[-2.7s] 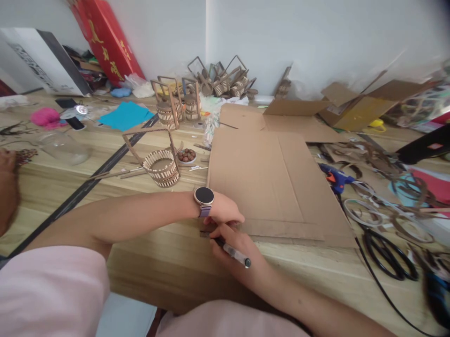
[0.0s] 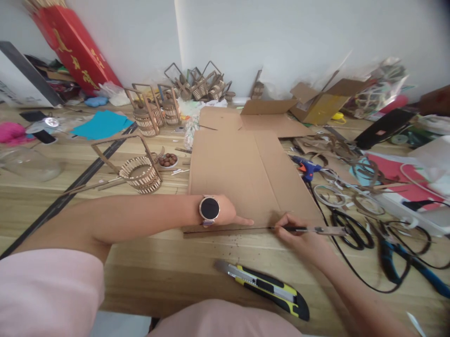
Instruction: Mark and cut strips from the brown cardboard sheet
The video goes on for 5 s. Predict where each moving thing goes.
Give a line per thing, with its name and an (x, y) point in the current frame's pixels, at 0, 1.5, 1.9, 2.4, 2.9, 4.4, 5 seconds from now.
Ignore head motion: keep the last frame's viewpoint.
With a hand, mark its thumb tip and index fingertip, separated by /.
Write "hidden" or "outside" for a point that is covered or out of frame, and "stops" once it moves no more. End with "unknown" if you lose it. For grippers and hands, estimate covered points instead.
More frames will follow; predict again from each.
black and clear pen: (311, 229) (307, 242) (300, 240) (325, 242) (332, 246) stops
narrow brown cardboard strip: (243, 222) (235, 222) (242, 221) (254, 222) (257, 223) stops
left hand: (208, 215)/(252, 226) (217, 226)/(241, 225) (225, 227)/(242, 218) (236, 225)/(242, 224) (237, 226)/(244, 224) (241, 226)/(240, 228) (243, 222)/(285, 224)
right hand: (276, 226)/(279, 232) (295, 221)/(296, 222) (287, 227)/(288, 227) (312, 231)/(311, 231) (325, 234)/(318, 237) (332, 239)/(318, 238) (327, 236)/(316, 237)

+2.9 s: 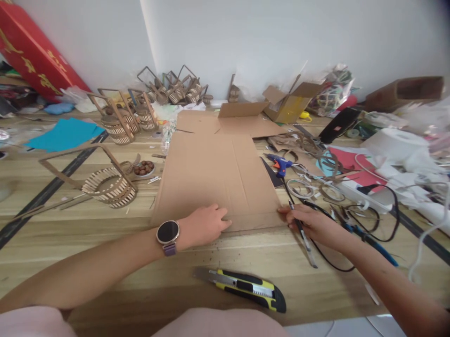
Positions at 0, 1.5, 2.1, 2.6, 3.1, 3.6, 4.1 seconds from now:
black and clear pen: (303, 235) (304, 235) (304, 235) (305, 232) (272, 230) (325, 225) (297, 226)
left hand: (217, 228)/(225, 226) (221, 228)/(221, 230) (223, 224)/(263, 221) (248, 230)/(252, 222) (241, 229)/(249, 225) (238, 227)/(256, 221) (237, 227)/(258, 218)
right hand: (297, 225)/(291, 228) (303, 229)/(292, 229) (299, 227)/(290, 229) (276, 224)/(267, 226) (248, 230)/(247, 233) (296, 224)/(295, 227) (269, 226)/(267, 230)

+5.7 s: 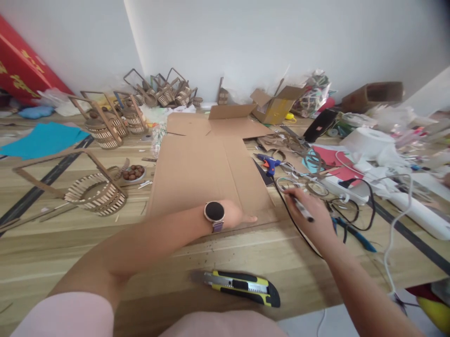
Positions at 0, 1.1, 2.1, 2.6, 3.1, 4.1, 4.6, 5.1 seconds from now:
black and clear pen: (300, 207) (244, 182) stops
yellow and black utility knife: (240, 286) (245, 248) (203, 251) (177, 268) (234, 240) (215, 225) (209, 225) (209, 225)
right hand: (286, 197)/(282, 195) (234, 245)/(236, 245) (192, 243)/(190, 235) (164, 275)/(157, 269) (218, 229)/(217, 230) (210, 228)/(212, 226) (220, 224)/(210, 226) (219, 223)/(210, 227)

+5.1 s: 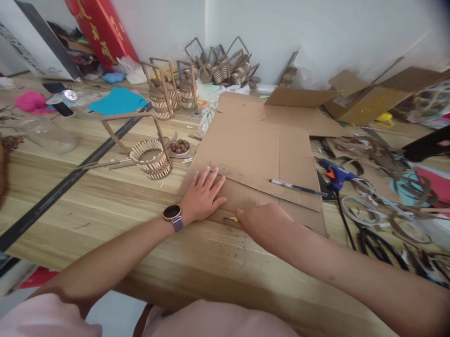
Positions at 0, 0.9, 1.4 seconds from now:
yellow and black utility knife: (245, 222) (250, 223) (261, 229)
right hand: (258, 223)/(246, 224) (261, 225)/(252, 225) (266, 230)/(256, 222)

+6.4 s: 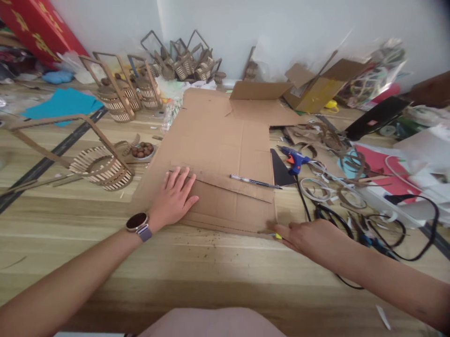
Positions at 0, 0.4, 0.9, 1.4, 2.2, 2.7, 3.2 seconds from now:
yellow and black utility knife: (285, 239) (296, 242) (304, 245) (321, 243) (215, 220) (216, 221) (250, 230)
right hand: (289, 232)/(276, 228) (293, 237)/(296, 240) (296, 240)/(300, 243) (309, 237)/(311, 241) (208, 223)/(215, 220) (222, 220)/(219, 221) (249, 227)/(248, 226)

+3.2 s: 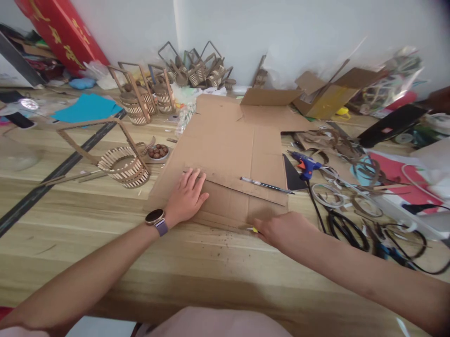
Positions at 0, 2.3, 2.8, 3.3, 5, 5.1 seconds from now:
yellow and black utility knife: (262, 232) (331, 244) (261, 220) hidden (197, 217) (198, 217)
right hand: (261, 229)/(260, 228) (314, 239)/(312, 240) (250, 227)/(255, 219) (243, 215)/(235, 210) (212, 219)/(202, 218) (213, 219)/(202, 218)

